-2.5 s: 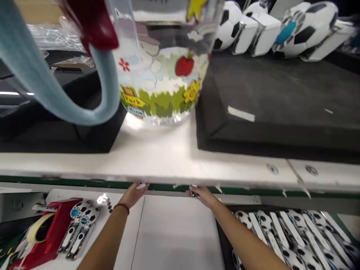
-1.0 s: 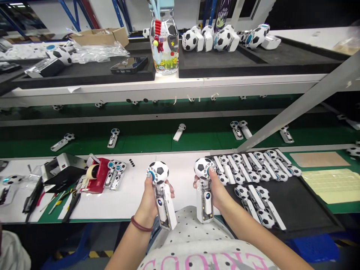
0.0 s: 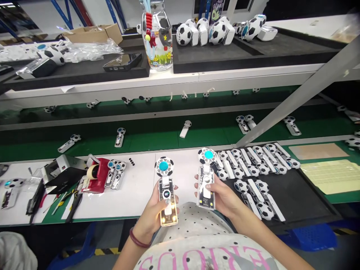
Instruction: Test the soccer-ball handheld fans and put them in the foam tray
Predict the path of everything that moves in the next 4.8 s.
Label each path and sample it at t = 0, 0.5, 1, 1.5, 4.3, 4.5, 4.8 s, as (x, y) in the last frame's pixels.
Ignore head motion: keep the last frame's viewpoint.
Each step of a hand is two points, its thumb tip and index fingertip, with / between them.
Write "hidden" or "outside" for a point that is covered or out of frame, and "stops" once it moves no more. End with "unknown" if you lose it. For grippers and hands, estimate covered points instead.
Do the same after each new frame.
soccer-ball handheld fan: (166, 191) (164, 188) (163, 185) (164, 185) (175, 113) stops
soccer-ball handheld fan: (206, 178) (204, 178) (202, 175) (203, 175) (196, 140) (193, 128) (191, 120)
soccer-ball handheld fan: (120, 137) (120, 137) (120, 137) (120, 137) (120, 137) (120, 137) (162, 113)
left hand: (171, 198)/(167, 180) (170, 196)/(168, 181) (168, 191)/(166, 176) (172, 195)/(164, 174) (164, 140)/(162, 140) (154, 136)/(151, 136) (157, 134)/(155, 134)
right hand: (205, 186)/(203, 172) (203, 189)/(200, 172) (201, 186)/(198, 171) (201, 188)/(199, 174) (201, 149)/(200, 148) (197, 143)/(197, 140) (194, 136)/(193, 133)

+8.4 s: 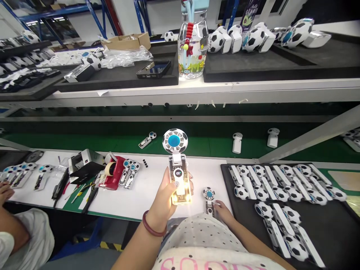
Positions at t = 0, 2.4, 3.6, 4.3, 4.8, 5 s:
soccer-ball handheld fan: (178, 167) (220, 196) (225, 144) stops
soccer-ball handheld fan: (148, 140) (148, 140) (176, 124) (203, 154) (207, 183) (206, 190)
left hand: (181, 180)/(182, 170) (185, 188)/(188, 185) (181, 144)/(181, 145) (206, 176)/(203, 167) (211, 195)/(207, 177) (211, 200)/(207, 179)
right hand: (212, 201)/(211, 201) (213, 181)/(211, 183) (205, 156)/(201, 158) (210, 152)/(200, 144) (212, 166)/(199, 157) (211, 169)/(198, 160)

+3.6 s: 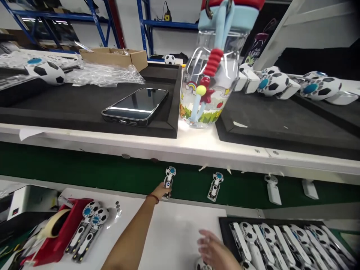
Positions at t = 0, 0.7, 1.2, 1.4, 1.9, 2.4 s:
left hand: (172, 188)/(172, 187) outside unknown
right hand: (208, 232)/(200, 227) outside unknown

